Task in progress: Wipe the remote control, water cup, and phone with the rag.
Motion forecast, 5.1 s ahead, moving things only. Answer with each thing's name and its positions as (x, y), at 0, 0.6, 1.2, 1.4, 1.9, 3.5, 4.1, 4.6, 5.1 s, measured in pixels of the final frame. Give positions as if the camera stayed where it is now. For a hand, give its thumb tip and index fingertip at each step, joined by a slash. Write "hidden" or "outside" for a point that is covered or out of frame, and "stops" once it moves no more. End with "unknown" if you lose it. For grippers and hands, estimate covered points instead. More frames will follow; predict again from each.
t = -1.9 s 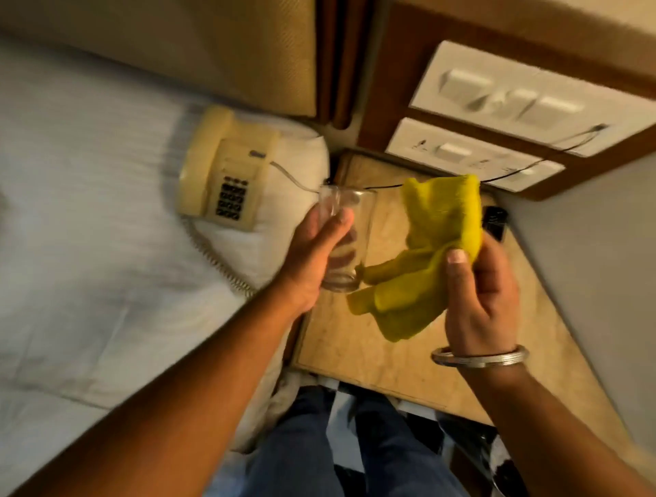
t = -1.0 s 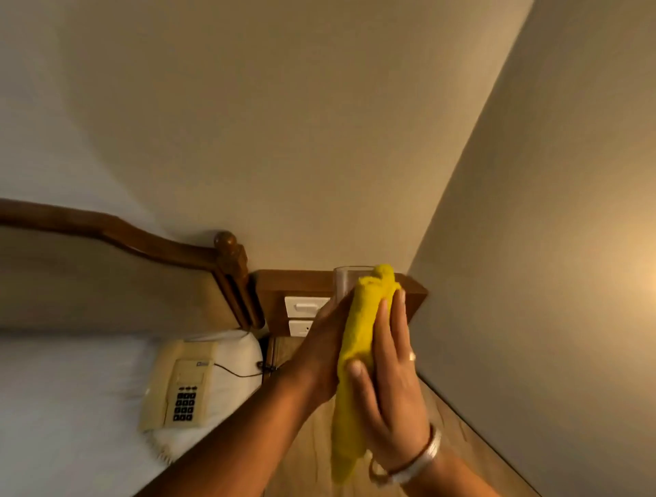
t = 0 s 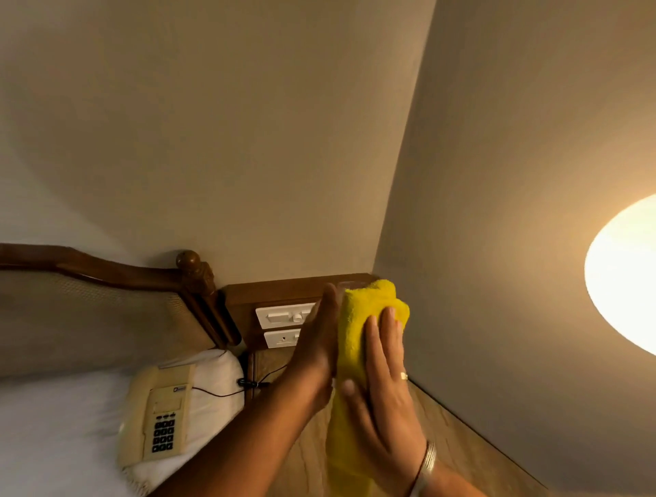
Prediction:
clear drinking glass: (343, 292) (358, 327) (362, 334) (355, 320) (350, 330) hidden (273, 373) stops
yellow rag: (354, 374) (390, 354) (400, 335) (377, 398) (371, 426) hidden (332, 436) (188, 434) outside
beige corded telephone: (158, 415) (158, 415) (158, 415) (158, 415) (158, 415) (158, 415) (158, 415) (158, 411) (168, 487)
left hand: (340, 290)/(374, 302) (360, 284)/(385, 287) (356, 293)/(384, 290) (358, 293)/(360, 294) (349, 301)/(382, 312) unknown
right hand: (349, 362)/(371, 306) (395, 313)/(414, 259) (396, 283)/(400, 241) (367, 382)/(395, 310) (368, 405)/(393, 331) unknown

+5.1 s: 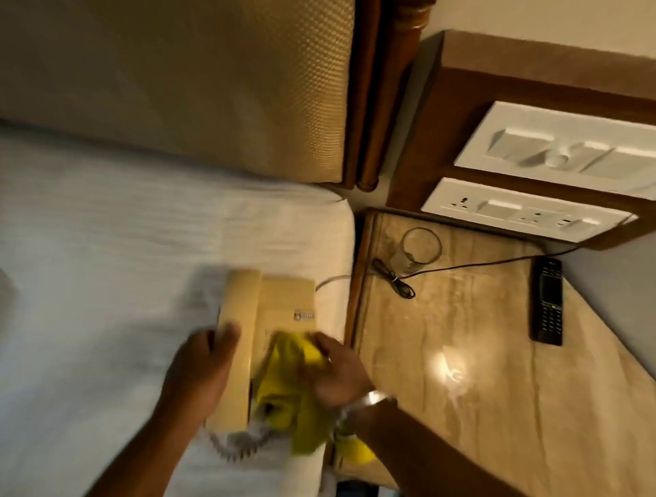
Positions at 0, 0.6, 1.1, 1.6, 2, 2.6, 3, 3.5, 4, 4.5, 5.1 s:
yellow rag: (295, 389) (511, 359) (557, 314) (489, 271) (489, 317) (493, 322) (505, 354) (496, 289) (511, 317) (467, 298) (468, 288)
beige corded telephone: (264, 348) (482, 316) (479, 305) stops
left hand: (236, 322)/(229, 359) (471, 293)/(451, 307) (479, 305)/(452, 264) (476, 357)/(469, 265) (479, 358)/(469, 266) (484, 359)/(469, 268) (485, 359)/(469, 267) (485, 358)/(470, 266) (489, 350)/(435, 279) (476, 346)/(417, 288) (468, 333)/(449, 296)
right hand: (291, 367)/(295, 336) (519, 329)/(524, 321) (571, 279)/(570, 270) (493, 260)/(502, 239) (485, 311)/(492, 287) (484, 322)/(491, 293) (484, 365)/(486, 333) (491, 289)/(496, 262) (514, 324)/(513, 284) (469, 339)/(451, 305) (477, 305)/(467, 277)

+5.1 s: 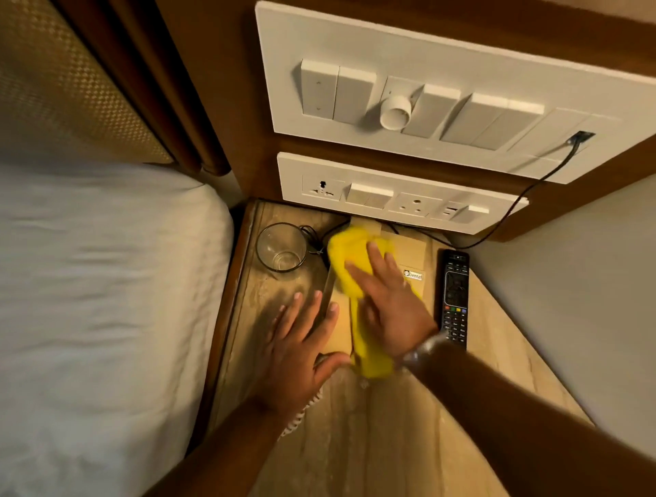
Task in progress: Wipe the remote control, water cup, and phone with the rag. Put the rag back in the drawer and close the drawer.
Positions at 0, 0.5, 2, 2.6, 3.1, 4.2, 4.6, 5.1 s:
yellow rag: (362, 292) (389, 290) (379, 458) (380, 464) (380, 464) (373, 466) outside outside
left hand: (349, 353)/(332, 305) (369, 357)/(353, 313) outside/(383, 460) outside outside/(266, 492) outside/(351, 453) outside outside
right hand: (362, 316)/(352, 281) (383, 246)/(386, 222) outside/(411, 434) outside outside/(325, 488) (376, 493)/(381, 432) outside outside

